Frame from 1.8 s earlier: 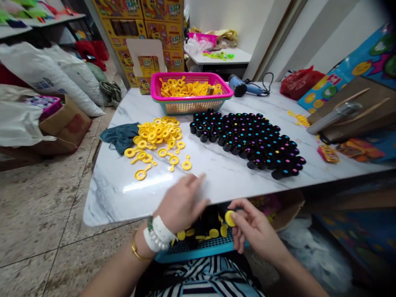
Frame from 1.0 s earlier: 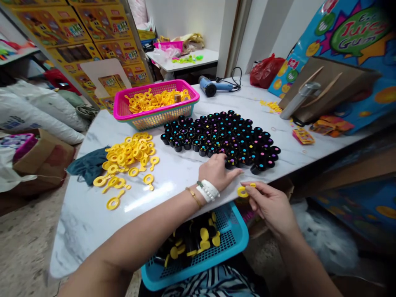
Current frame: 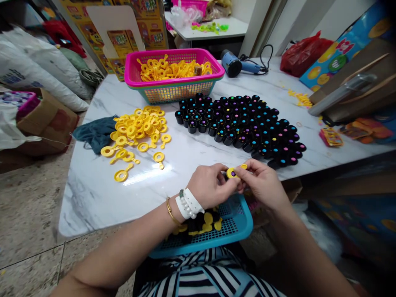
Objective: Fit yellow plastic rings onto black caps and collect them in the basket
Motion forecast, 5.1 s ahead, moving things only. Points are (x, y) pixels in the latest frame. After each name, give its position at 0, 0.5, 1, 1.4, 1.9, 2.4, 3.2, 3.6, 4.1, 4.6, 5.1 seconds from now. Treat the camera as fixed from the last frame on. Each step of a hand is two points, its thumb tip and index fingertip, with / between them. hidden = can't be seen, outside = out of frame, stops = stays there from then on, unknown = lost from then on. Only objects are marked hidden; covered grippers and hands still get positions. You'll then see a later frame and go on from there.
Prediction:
yellow plastic ring: (232, 173) (233, 171) (232, 174) (223, 216) hidden hidden hidden hidden hidden hidden hidden
black cap: (225, 175) (227, 172) (228, 177) (219, 218) hidden hidden hidden hidden hidden hidden hidden
yellow plastic ring: (159, 158) (159, 158) (159, 158) (159, 158) (220, 187) (225, 189) (219, 168) (219, 166) (218, 166) (219, 171) (220, 174)
black cap: hidden hidden hidden hidden hidden (213, 137) (213, 165) (213, 168) (211, 169) (211, 173) (213, 177)
left hand: (236, 178)/(231, 174) (240, 179)/(234, 171) (235, 180)/(232, 174) (209, 211)/(209, 197) (211, 181)/(218, 182) (224, 141)/(214, 133) (219, 173)/(217, 165) (220, 174)/(218, 168) (221, 169)/(216, 165) (220, 178)/(221, 174) (226, 184)/(219, 178)
right hand: (235, 168)/(240, 172) (242, 167)/(240, 172) (227, 170)/(233, 169) (218, 223)/(222, 214) (224, 192)/(219, 172) (235, 198)/(226, 189) (219, 165)/(217, 160) (217, 159)/(219, 160) (219, 161)/(220, 166) (217, 169)/(223, 166) (216, 173)/(218, 170)

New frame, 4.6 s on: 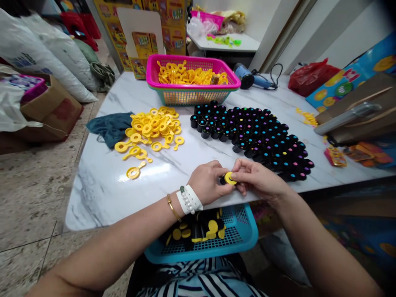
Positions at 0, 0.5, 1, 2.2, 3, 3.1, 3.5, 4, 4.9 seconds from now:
yellow plastic ring: (230, 178) (231, 181) (232, 191) hidden hidden hidden hidden hidden hidden
black cap: (223, 179) (226, 184) (226, 195) hidden hidden hidden hidden hidden hidden
yellow plastic ring: (133, 172) (133, 172) (133, 172) (241, 180) (233, 165) (236, 170) (234, 167) (237, 167) (231, 206)
black cap: hidden hidden hidden (234, 157) (233, 167) (232, 168) (232, 173) (229, 169) (228, 212)
left hand: (233, 185)/(233, 181) (238, 191)/(229, 185) (195, 187)/(188, 163) (234, 162)/(229, 158) (240, 170)/(235, 171) (241, 163)/(233, 172) (235, 165)/(236, 165) (238, 176)/(237, 167) (233, 219)/(231, 206)
right hand: (232, 176)/(236, 174) (232, 180)/(231, 178) (229, 199)/(223, 191) (253, 175)/(251, 177) (239, 159)/(243, 165) (239, 160)/(243, 165) (240, 164)/(241, 165) (250, 164)/(243, 162) (229, 208)/(228, 207)

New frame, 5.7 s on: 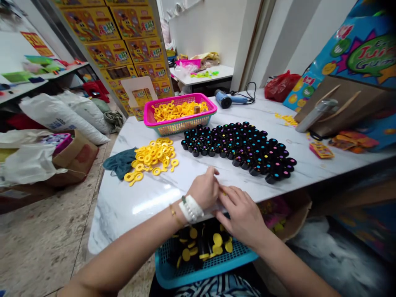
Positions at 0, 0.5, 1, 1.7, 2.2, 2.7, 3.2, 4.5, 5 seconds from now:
yellow plastic ring: (198, 200) (236, 213) (253, 194) (235, 186) (227, 210) (216, 185) (218, 185) (215, 185) (218, 187)
black cap: hidden hidden (243, 160) (209, 181) (213, 184) (209, 188) (210, 188) (208, 188) (212, 191)
left hand: (216, 184)/(220, 176) (246, 166)/(234, 161) (241, 163)/(241, 160) (210, 186)/(209, 183) (218, 192)/(215, 180) (215, 191)/(214, 185) (215, 193)/(214, 187) (219, 194)/(215, 181) (218, 195)/(216, 187)
right hand: (217, 211)/(215, 192) (239, 211)/(233, 205) (251, 188)/(250, 181) (234, 187)/(232, 178) (236, 214)/(226, 202) (216, 186)/(215, 182) (213, 182)/(214, 182) (213, 181)/(218, 178) (212, 180)/(212, 180)

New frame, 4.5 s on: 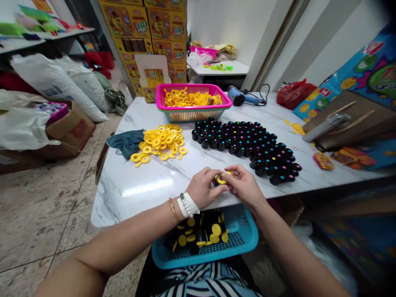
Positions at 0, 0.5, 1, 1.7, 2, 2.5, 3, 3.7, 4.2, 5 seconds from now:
yellow plastic ring: (221, 178) (223, 180) (225, 183) (223, 183) (221, 185) (225, 230) hidden hidden hidden hidden
black cap: (217, 180) (219, 183) (222, 186) (217, 185) (218, 187) (225, 221) hidden hidden hidden hidden
yellow plastic ring: (164, 156) (164, 156) (164, 156) (164, 156) (164, 156) (164, 156) (216, 181) (224, 186) (225, 199) (221, 175)
black cap: hidden hidden hidden hidden hidden hidden hidden hidden (208, 151) (214, 174)
left hand: (228, 186)/(224, 174) (225, 187)/(223, 180) (226, 188)/(225, 179) (227, 192)/(226, 188) (226, 191)/(221, 185) (186, 180)/(187, 170) (213, 191)/(215, 193) (207, 151)/(201, 146) (209, 157)/(206, 153) (217, 182)/(216, 174)
right hand: (224, 174)/(227, 172) (223, 172)/(221, 172) (227, 186)/(217, 173) (220, 180)/(218, 177) (221, 182)/(217, 176) (233, 227)/(226, 212) (228, 195)/(224, 176) (225, 188)/(220, 175) (230, 203)/(223, 199) (223, 179)/(220, 171)

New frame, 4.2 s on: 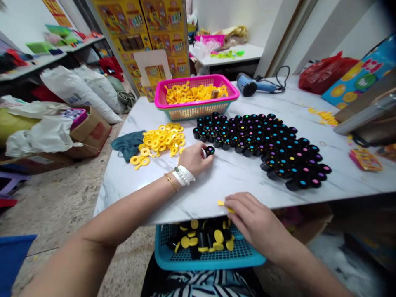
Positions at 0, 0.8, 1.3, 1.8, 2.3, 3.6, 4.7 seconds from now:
yellow plastic ring: (228, 207) (225, 179) (221, 177) (221, 178) (220, 178) (220, 178) (211, 243)
black cap: (210, 151) (215, 178) (212, 179) (212, 181) (212, 182) (212, 179) (203, 253)
left hand: (211, 157)/(207, 153) (218, 187)/(218, 177) (220, 187)/(216, 181) (216, 173)/(216, 182) (223, 189)/(221, 176) (222, 191)/(217, 184) (163, 185)/(168, 181)
right hand: (233, 212)/(224, 208) (225, 184)/(221, 174) (214, 171)/(217, 170) (214, 171)/(217, 175) (225, 167)/(223, 178) (208, 178)/(211, 175) (215, 230)/(209, 221)

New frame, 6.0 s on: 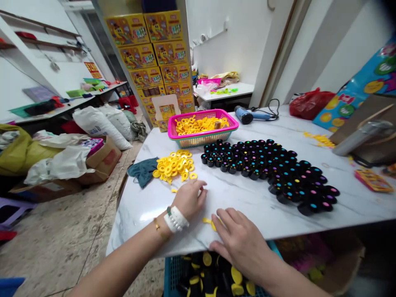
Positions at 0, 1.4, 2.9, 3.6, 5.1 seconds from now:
yellow plastic ring: (213, 224) (222, 198) (224, 202) (228, 203) (227, 203)
left hand: (206, 190)/(208, 187) (228, 209)/(221, 203) (227, 213)/(225, 207) (231, 215)/(226, 207) (231, 213)/(231, 208)
right hand: (211, 242)/(210, 220) (219, 191)/(228, 195) (221, 194)/(228, 199) (226, 192)/(230, 200) (221, 202)/(224, 198)

